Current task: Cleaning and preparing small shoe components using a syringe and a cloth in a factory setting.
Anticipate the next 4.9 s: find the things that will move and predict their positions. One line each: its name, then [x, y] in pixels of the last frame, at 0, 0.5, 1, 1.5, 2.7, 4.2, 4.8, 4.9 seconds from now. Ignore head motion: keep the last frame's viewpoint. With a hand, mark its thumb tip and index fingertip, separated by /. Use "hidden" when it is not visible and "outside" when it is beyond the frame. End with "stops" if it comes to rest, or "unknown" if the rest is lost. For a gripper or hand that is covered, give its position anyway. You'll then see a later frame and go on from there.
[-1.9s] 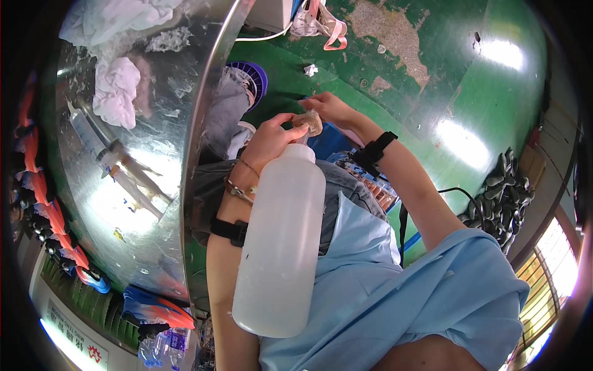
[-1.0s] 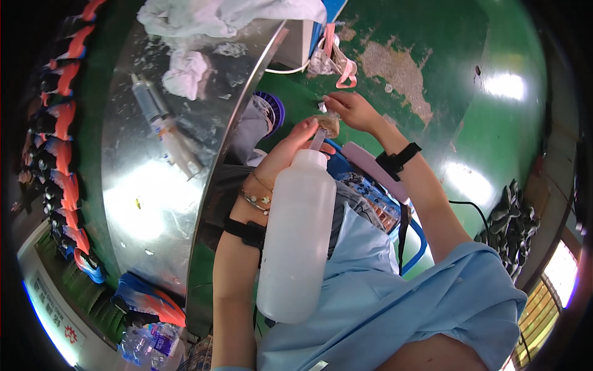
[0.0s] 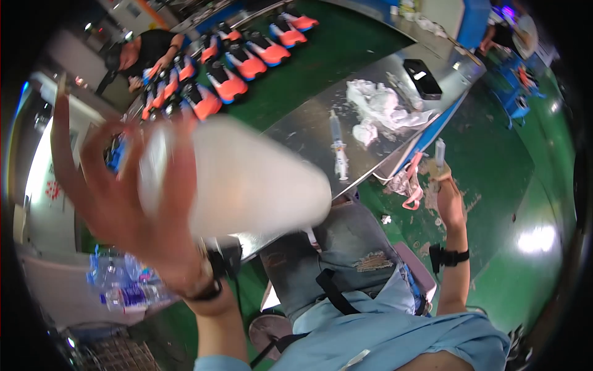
white plastic bottle: [236, 181] [269, 76] [282, 80] stops
syringe with beige padded collar: [439, 168] [436, 183] [430, 177] [418, 173] [414, 168] [296, 269] [338, 237] [341, 231]
large crumpled white cloth: [385, 107] [385, 107] [385, 107] [377, 106] [370, 102] [370, 109] stops
left hand: [172, 126]/[110, 90] [269, 20]/outside [186, 64]/[166, 54] [410, 130]/[420, 124] [371, 119]/[377, 118] [253, 250]/[242, 234] [266, 183]/[258, 175] [275, 180]/[267, 174]
right hand: [445, 176]/[435, 169] [437, 196]/[434, 184] [428, 190]/[426, 179] [417, 180]/[415, 180] [413, 180]/[412, 173] [307, 280]/[310, 268] [343, 248]/[347, 239] [345, 242]/[350, 236]

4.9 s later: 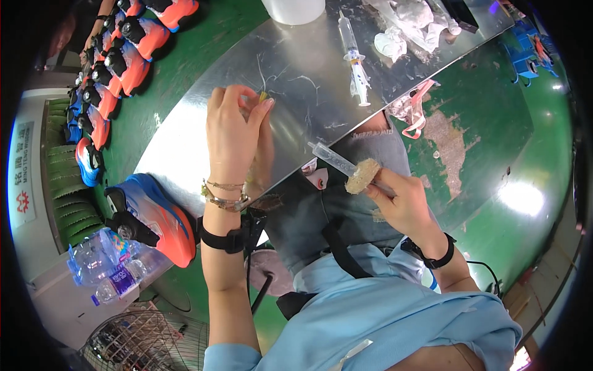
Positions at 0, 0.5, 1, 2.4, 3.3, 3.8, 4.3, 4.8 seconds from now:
syringe with beige padded collar: [358, 173] [352, 172] [357, 200] [344, 204] [355, 184] [350, 196] [339, 215] [329, 215]
yellow dispensing needle: [262, 96] [253, 116] [255, 169] hidden hidden [233, 207] [242, 199] hidden
left hand: [263, 103]/[250, 95] [247, 122]/[241, 117] [264, 171]/[249, 155] [248, 177]/[238, 171] [236, 183]/[234, 186] [247, 200]/[224, 200] [243, 202]/[237, 191] [236, 219]/[242, 201]
right hand: [364, 189]/[369, 180] [358, 186]/[360, 172] [359, 209]/[361, 189] [354, 214]/[349, 198] [360, 201]/[355, 182] [353, 215]/[355, 192] [347, 231]/[346, 207] [352, 222]/[356, 207]

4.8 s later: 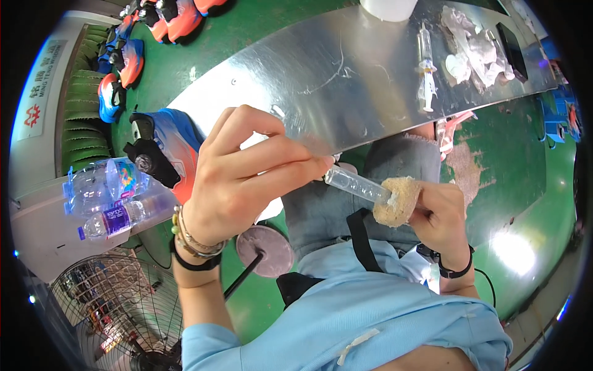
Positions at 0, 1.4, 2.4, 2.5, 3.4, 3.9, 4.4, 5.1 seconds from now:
syringe with beige padded collar: [385, 198] [351, 157] [345, 178] [345, 179] [352, 207] [336, 187] [322, 164] [326, 165]
yellow dispensing needle: hidden hidden [277, 119] [277, 119] [286, 121] [255, 134] [270, 95] [308, 97]
left hand: [299, 176]/[317, 159] [279, 100]/[309, 110] [284, 121]/[304, 133] [284, 122]/[304, 134] [287, 127]/[307, 160] [221, 146]/[261, 118] [296, 152]/[271, 86] [324, 150]/[306, 94]
right hand: [394, 213]/[402, 200] [367, 178]/[353, 176] [368, 195]/[343, 194] [368, 195]/[343, 196] [380, 220]/[356, 236] [359, 196]/[333, 203] [337, 206]/[326, 224] [319, 204]/[303, 224]

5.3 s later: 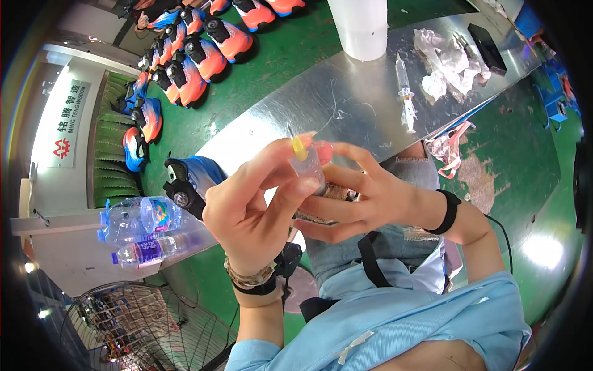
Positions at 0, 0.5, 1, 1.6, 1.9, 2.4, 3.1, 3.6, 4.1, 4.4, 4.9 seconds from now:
syringe with beige padded collar: [314, 183] [317, 176] [289, 200] [288, 226] [304, 215] [338, 187] [474, 105] [472, 120] [464, 112] [473, 112] [482, 115]
yellow dispensing needle: [297, 146] [256, 180] [203, 185] [208, 194] [225, 174] [282, 136] hidden hidden hidden hidden hidden
left hand: [308, 173]/[292, 144] [297, 208]/[265, 165] [232, 230]/[213, 189] [234, 252]/[211, 202] [252, 231]/[242, 175] [310, 183]/[304, 132] [327, 189]/[330, 174] [141, 113]/[138, 108] [135, 164]/[125, 172] [147, 167]/[125, 161] [143, 164]/[128, 158]
right hand: [316, 214]/[304, 221] [320, 174]/[308, 178] [323, 185]/[296, 198] [320, 216]/[298, 226] [331, 217]/[313, 217] [356, 218]/[342, 211] [463, 134]/[465, 106] [462, 146]/[467, 117] [456, 111]/[468, 100] [469, 109]/[476, 94] [482, 109]/[484, 96]

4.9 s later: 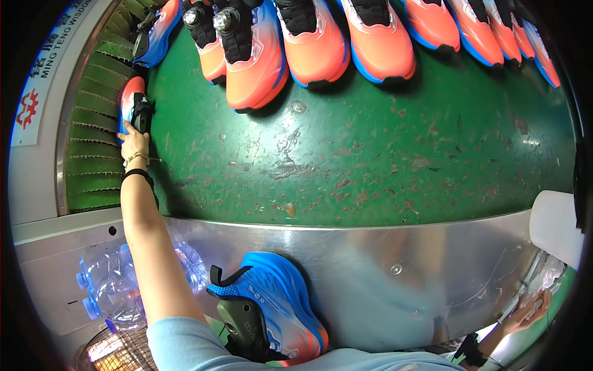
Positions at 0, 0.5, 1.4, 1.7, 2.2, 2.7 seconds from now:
coral and blue sneaker: [135, 108] [132, 124] [145, 75] [545, 79] [556, 136] hidden
left hand: [143, 133]/[123, 120] [125, 126]/[123, 136] [128, 87]/[117, 85] [524, 54]/outside [539, 90]/[520, 48] outside/[256, 357]
right hand: [537, 298]/[546, 291] [528, 296]/[541, 294] [519, 299]/[532, 297] [518, 298]/[532, 296] [515, 317]/[530, 308] [534, 318]/[542, 306]

